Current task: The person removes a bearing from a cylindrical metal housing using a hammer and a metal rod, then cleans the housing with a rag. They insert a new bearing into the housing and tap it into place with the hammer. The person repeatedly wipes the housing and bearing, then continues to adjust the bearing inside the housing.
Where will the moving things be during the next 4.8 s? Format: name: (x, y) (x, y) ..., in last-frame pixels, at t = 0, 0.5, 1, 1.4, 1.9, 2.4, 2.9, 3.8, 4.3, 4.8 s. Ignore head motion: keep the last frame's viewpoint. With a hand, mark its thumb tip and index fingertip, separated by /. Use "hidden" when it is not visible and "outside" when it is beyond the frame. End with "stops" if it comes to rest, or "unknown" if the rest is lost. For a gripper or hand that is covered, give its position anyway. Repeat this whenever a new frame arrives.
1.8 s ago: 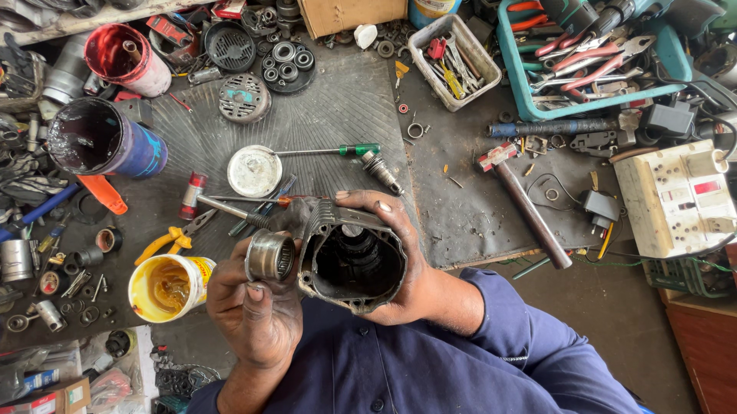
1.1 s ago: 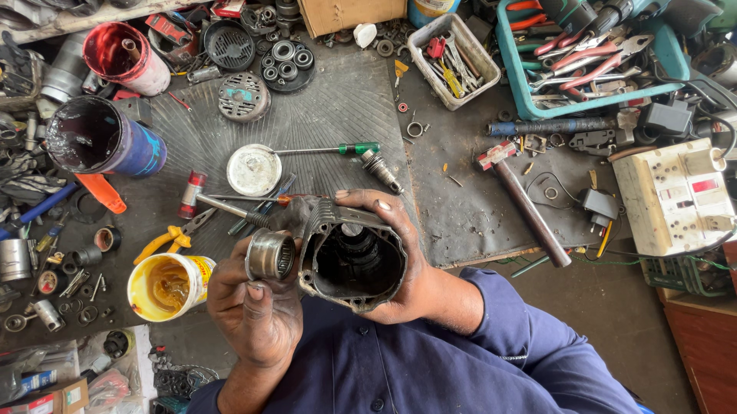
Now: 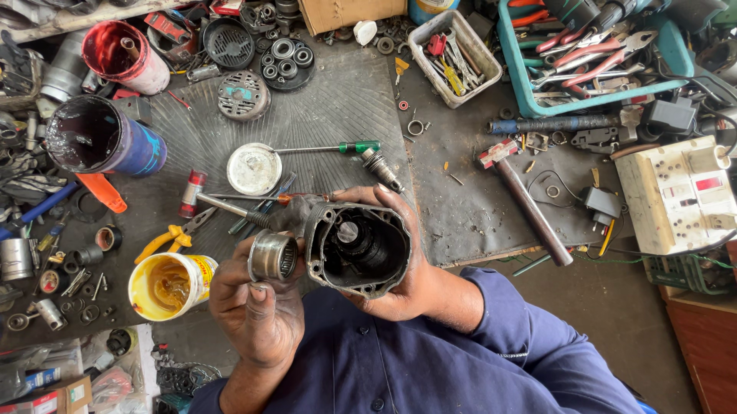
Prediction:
dark cylindrical metal housing: (357, 247) (364, 235) (372, 234) (366, 229) (374, 236) (364, 257) (337, 299) (337, 336) (320, 321) (312, 332)
steel ring bearing: (273, 256) (292, 265) (339, 266) (343, 252) (363, 268) (350, 289) (326, 312) hidden hidden hidden
left hand: (260, 289)/(265, 265) (282, 293)/(275, 271) (350, 291)/(332, 279) (360, 274)/(343, 262) (371, 305)/(358, 287) (343, 349)/(348, 298) (306, 374)/(317, 340) outside/(320, 373) (339, 354)/(345, 333) (295, 370)/(337, 347)
right hand: (347, 292)/(383, 185) (346, 274)/(390, 196) (341, 259)/(392, 190) (344, 262)/(395, 184) (355, 285)/(399, 199) (344, 281)/(386, 223) (324, 316)/(352, 276) (324, 353)/(353, 318) (330, 355)/(300, 291) (339, 370)/(341, 311)

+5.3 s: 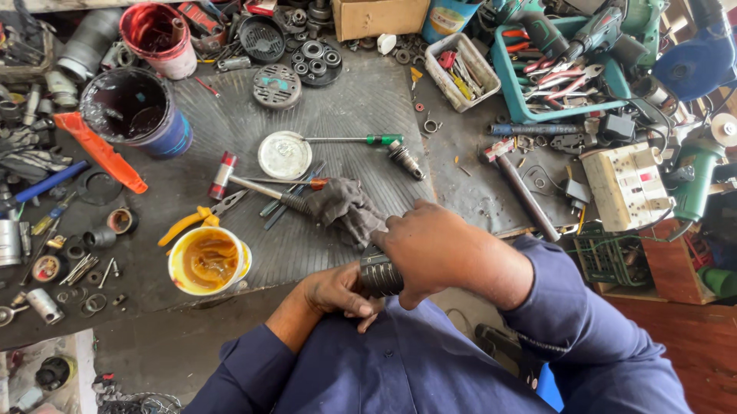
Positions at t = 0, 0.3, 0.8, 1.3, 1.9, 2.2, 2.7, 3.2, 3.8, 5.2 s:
dark cylindrical metal housing: (380, 276) (415, 223) (432, 192) (428, 203) (433, 200) (436, 204) (438, 206) (435, 209) (443, 210) (441, 212)
steel ring bearing: hidden hidden (399, 187) (402, 208) (446, 201) (439, 209) hidden hidden hidden hidden
left hand: (366, 310)/(393, 293) (377, 251)/(403, 225) (364, 206)/(386, 189) (412, 226)/(403, 213) (450, 295)/(436, 211) (443, 307)/(425, 215) (457, 307)/(408, 253) (463, 295)/(410, 245) (461, 299)/(419, 254) (404, 278)/(409, 260)
right hand: (415, 302)/(391, 249) (445, 251)/(399, 189) (422, 225)/(433, 157) (425, 235)/(433, 169) (421, 229)/(443, 167) (419, 226)/(447, 175) (417, 238)/(447, 183) (416, 234)/(446, 180) (419, 235)/(457, 186) (427, 245)/(437, 192)

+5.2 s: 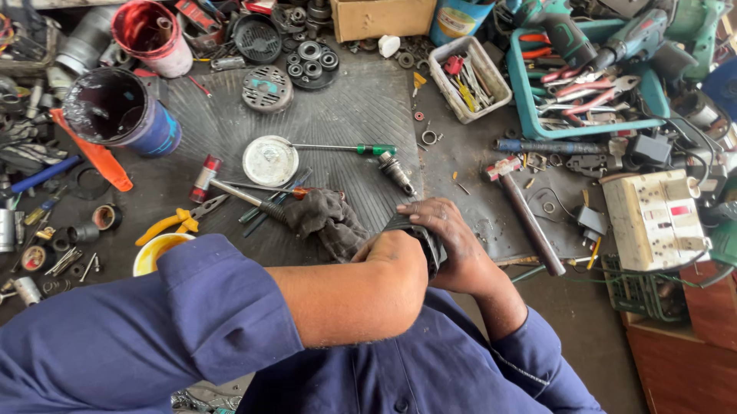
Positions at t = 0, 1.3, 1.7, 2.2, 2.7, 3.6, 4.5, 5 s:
left hand: (377, 305)/(388, 283) (412, 290)/(403, 267) (395, 284)/(398, 264) (416, 292)/(405, 257) (402, 276)/(401, 254) (378, 290)/(384, 274) (398, 273)/(401, 268) (395, 267)/(396, 266)
right hand: (402, 273)/(411, 219) (405, 253)/(428, 210) (404, 247)/(425, 209) (404, 242)/(427, 206) (399, 240)/(420, 210) (398, 261)/(417, 213) (401, 249)/(434, 213) (402, 251)/(434, 215)

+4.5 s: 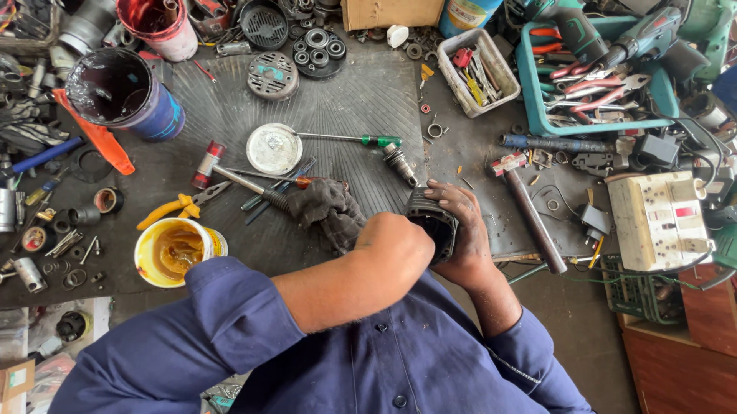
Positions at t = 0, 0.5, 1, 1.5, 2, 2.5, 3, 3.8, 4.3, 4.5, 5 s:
dark cylindrical metal housing: (432, 225) (429, 228) (433, 226) (438, 225) (439, 226) (439, 228) (446, 236) (478, 261) (472, 314) (463, 324) (411, 412)
left hand: (400, 265)/(403, 260) (397, 259)/(398, 258) (402, 267)/(406, 262) (404, 265)/(408, 259) (405, 266)/(410, 260) (405, 275)/(410, 263) (410, 289)/(415, 279) (410, 255)/(424, 200) (411, 291)/(421, 247) (407, 302)/(418, 260) (365, 371)/(379, 316)
right hand: (404, 241)/(440, 205) (405, 243)/(440, 206) (409, 241)/(445, 206) (412, 243)/(450, 202) (411, 242)/(450, 199) (411, 248)/(449, 202) (414, 246)/(460, 217) (421, 269)/(514, 225) (407, 325)/(518, 271) (403, 334)/(501, 284) outside/(443, 407)

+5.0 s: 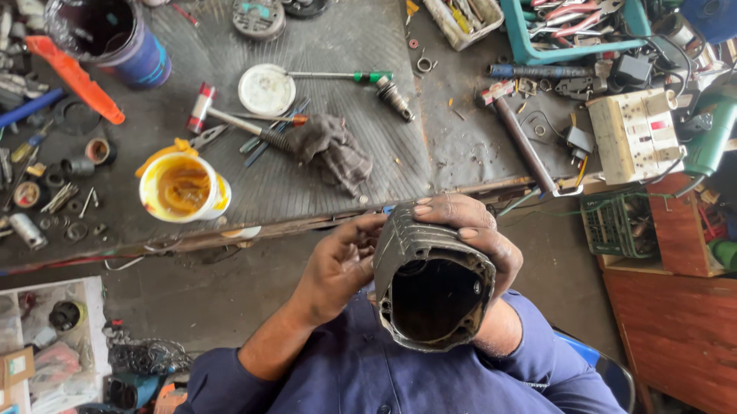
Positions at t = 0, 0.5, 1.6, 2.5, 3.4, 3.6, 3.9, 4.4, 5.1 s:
dark cylindrical metal housing: (432, 279) outside (389, 359) (427, 205) (428, 204) (426, 193) (432, 186) (455, 142) (433, 179)
left hand: (382, 263)/(390, 218) (350, 356)/(398, 283) (350, 315)/(385, 256) (390, 178)/(411, 143) (422, 174)/(424, 166) (439, 170)/(434, 163) (439, 167)/(436, 154) (400, 146)/(409, 157) (370, 179)/(426, 178)
right hand: (382, 290)/(467, 240) outside/(413, 389) (381, 389)/(375, 317) (426, 203)/(440, 165) (442, 194)/(468, 141) (425, 202)/(461, 130) (437, 193)/(462, 119) (476, 169)/(487, 131) (465, 172)/(471, 148)

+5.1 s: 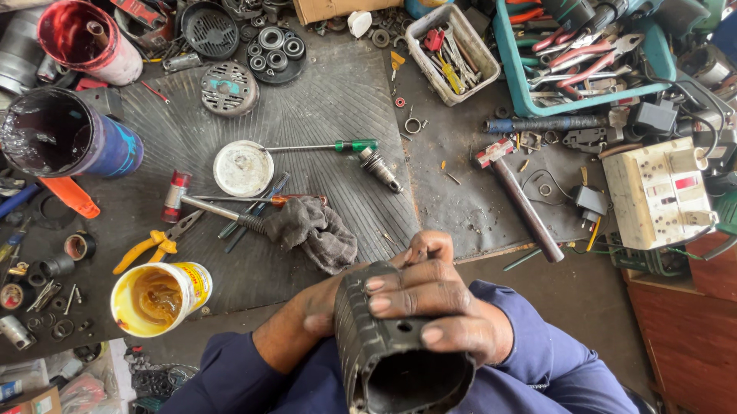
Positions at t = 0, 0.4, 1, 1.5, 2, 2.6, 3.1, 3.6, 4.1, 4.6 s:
dark cylindrical metal housing: (403, 343) (407, 328) (428, 237) (391, 239) (377, 244) (379, 246) (374, 243) (383, 242) (382, 245) (377, 250)
dirty grey rag: (312, 231) (312, 231) (319, 237) (273, 196) (263, 204) (233, 172) (237, 151) stops
small red-headed mallet with chrome shaft: (211, 208) (211, 208) (211, 208) (209, 200) (213, 203) (232, 210) (249, 216) stops
steel hammer with worn red head: (522, 200) (522, 200) (522, 200) (522, 200) (522, 200) (522, 200) (522, 200) (520, 193) (501, 197) (481, 167)
left hand: (341, 313)/(409, 285) (369, 313)/(405, 280) (332, 252)/(313, 215) (285, 198)/(265, 184) (294, 252)/(298, 239) (220, 208)/(231, 197) (344, 281)/(336, 210) (387, 272)/(367, 213) (387, 276)/(368, 216) (382, 282)/(356, 223)
right hand: (437, 348)/(438, 338) (414, 332)/(436, 305) (392, 261)/(443, 206) (376, 270)/(395, 212) (373, 272)/(373, 219) (379, 273)/(370, 217) (412, 256)/(408, 201) (523, 220)/(541, 198) (539, 241)/(540, 199) (509, 193)/(516, 176)

